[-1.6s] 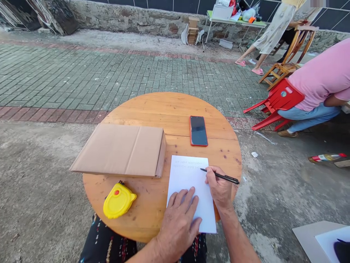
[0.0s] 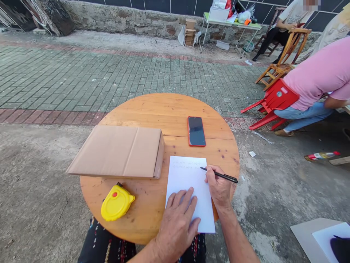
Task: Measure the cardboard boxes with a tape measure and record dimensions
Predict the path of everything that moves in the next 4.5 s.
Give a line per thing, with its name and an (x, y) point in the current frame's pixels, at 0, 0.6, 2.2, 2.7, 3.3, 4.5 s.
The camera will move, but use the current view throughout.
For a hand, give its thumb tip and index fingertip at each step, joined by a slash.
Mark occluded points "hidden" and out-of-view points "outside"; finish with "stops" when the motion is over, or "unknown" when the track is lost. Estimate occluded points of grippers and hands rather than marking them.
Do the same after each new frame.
black pen: (220, 175) (220, 175) (214, 204) (222, 196) (200, 180) (195, 181)
right hand: (209, 167)/(206, 171) (210, 168)/(207, 172) (215, 197)/(211, 184) (217, 191)/(214, 177) (204, 178)/(193, 169) (198, 188)/(196, 180)

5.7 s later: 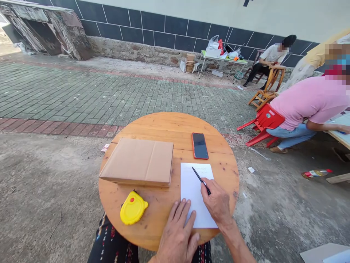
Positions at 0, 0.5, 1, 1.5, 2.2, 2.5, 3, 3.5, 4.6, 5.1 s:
black pen: (201, 180) (210, 183) (215, 181) (198, 187) (203, 186) (209, 188) (213, 188) (217, 186) (209, 183) (207, 200)
left hand: (199, 234)/(197, 214) (198, 231)/(198, 214) (193, 230)/(197, 214) (197, 231)/(198, 214) (196, 231)/(198, 215) (194, 230)/(198, 214) (192, 230)/(197, 215) (191, 231)/(197, 215) (195, 233)/(198, 214) (92, 185)/(90, 170)
right hand: (204, 183)/(201, 179) (212, 185)/(209, 181) (218, 183)/(214, 179) (201, 189)/(197, 185) (207, 188)/(202, 185) (212, 189)/(208, 186) (216, 191)/(211, 187) (219, 189)/(215, 185) (211, 184)/(212, 184) (179, 190)/(183, 175)

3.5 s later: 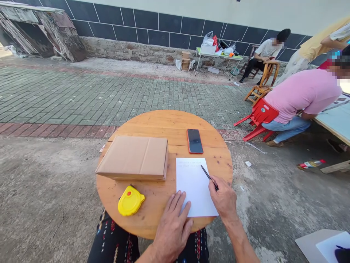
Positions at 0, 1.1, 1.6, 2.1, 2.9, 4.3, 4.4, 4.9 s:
black pen: (209, 177) (202, 173) (203, 178) stops
brown cardboard box: (135, 158) (135, 158) (135, 158) (140, 161) (133, 166) (137, 178) (138, 172) (140, 171)
yellow tape measure: (131, 202) (131, 202) (131, 202) (131, 202) (131, 221) (185, 168) (183, 160) (178, 213)
left hand: (186, 219)/(191, 204) (189, 221)/(192, 204) (89, 180)/(86, 167) (105, 175)/(113, 162) (82, 251)/(98, 225) (113, 195)/(112, 179) (116, 188)/(114, 173) (107, 239)/(118, 225)
right hand: (212, 180)/(209, 177) (205, 176)/(206, 176) (172, 182)/(177, 168) (166, 177)/(172, 162) (129, 234)/(129, 215) (192, 172)/(187, 163) (190, 164)/(185, 157) (195, 234)/(178, 207)

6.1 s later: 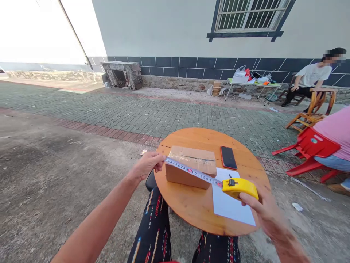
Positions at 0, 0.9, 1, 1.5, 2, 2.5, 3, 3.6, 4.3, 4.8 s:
yellow tape measure: (240, 188) (231, 153) (231, 152) (233, 153) (233, 154) (231, 153) (234, 174) (208, 189) stops
left hand: (167, 157)/(162, 164) (175, 149)/(170, 152) (176, 148)/(170, 152) (177, 147)/(170, 152) (176, 147)/(169, 152) (176, 147)/(169, 152) (178, 142)/(175, 147) (208, 149)/(204, 149) (206, 152)/(203, 154) (205, 152)/(202, 153)
right hand: (238, 192)/(235, 185) (229, 153)/(228, 152) (229, 155)/(228, 151) (232, 158)/(230, 153) (232, 158)/(230, 152) (229, 157)/(227, 153) (229, 183)/(229, 168) (197, 195)/(208, 177) stops

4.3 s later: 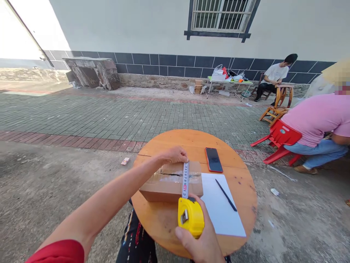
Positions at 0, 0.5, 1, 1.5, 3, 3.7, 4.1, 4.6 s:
brown cardboard box: (171, 183) (171, 183) (171, 183) (171, 183) (165, 193) (171, 181) stops
yellow tape measure: (190, 216) (191, 214) (189, 214) (196, 215) (194, 220) (187, 213) (184, 242) (173, 211)
left hand: (188, 162)/(185, 164) (188, 162)/(184, 164) (187, 161)/(184, 163) (186, 156)/(184, 159) (149, 208)/(152, 212) (152, 187)/(153, 191) (164, 183)/(164, 185) unknown
right hand: (178, 227)/(187, 196) (179, 227)/(189, 197) (175, 227)/(186, 195) (185, 225)/(193, 194) (196, 231)/(189, 210) (187, 224)/(186, 207) (176, 250)/(186, 224) (169, 217)/(179, 193)

